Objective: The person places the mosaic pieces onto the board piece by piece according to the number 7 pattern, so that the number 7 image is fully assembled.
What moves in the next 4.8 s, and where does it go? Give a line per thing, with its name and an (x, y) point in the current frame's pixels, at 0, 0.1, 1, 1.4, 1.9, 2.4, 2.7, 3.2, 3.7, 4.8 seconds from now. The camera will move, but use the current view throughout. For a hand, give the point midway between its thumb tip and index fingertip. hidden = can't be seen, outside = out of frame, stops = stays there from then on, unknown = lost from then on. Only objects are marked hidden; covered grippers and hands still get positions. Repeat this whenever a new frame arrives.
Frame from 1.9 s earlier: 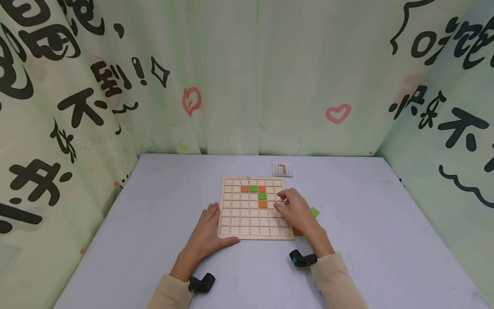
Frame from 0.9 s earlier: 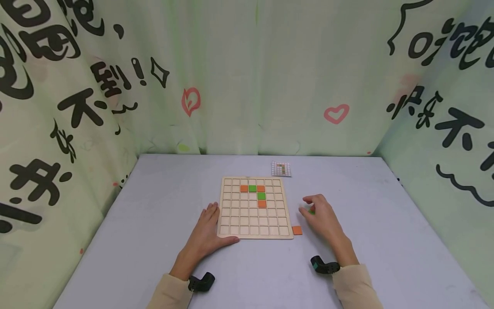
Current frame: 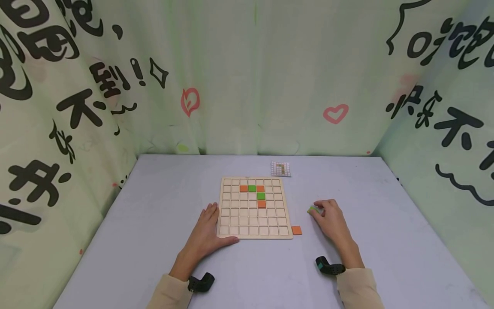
green square mosaic tile: (313, 209) (313, 209) (311, 209) (309, 209) (305, 204) (296, 202) (292, 201) (285, 201) (278, 202) (266, 209)
right hand: (318, 206) (318, 207) (317, 208) (318, 206) (313, 201) (304, 199) (300, 198) (292, 198) (285, 199) (273, 205)

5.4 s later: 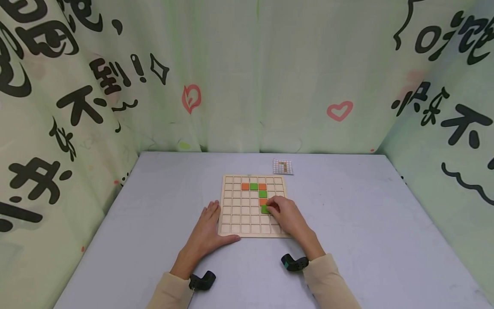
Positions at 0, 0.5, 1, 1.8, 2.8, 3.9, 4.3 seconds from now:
right hand: (272, 206) (271, 207) (271, 207) (271, 208) (273, 204) (289, 205) (293, 208)

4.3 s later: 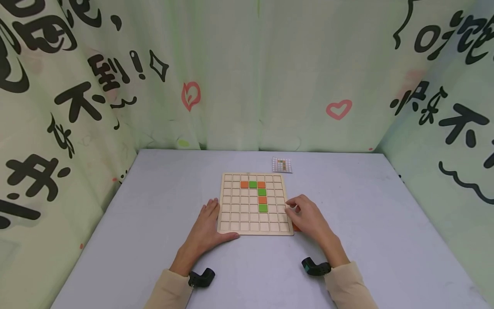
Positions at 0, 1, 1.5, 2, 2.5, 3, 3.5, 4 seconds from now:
orange square mosaic tile: (296, 228) (296, 228) (296, 228) (297, 226) (298, 225) (298, 221) (292, 215) (287, 212)
right hand: (292, 205) (298, 216) (298, 222) (300, 225) (301, 225) (301, 222) (297, 215) (292, 213)

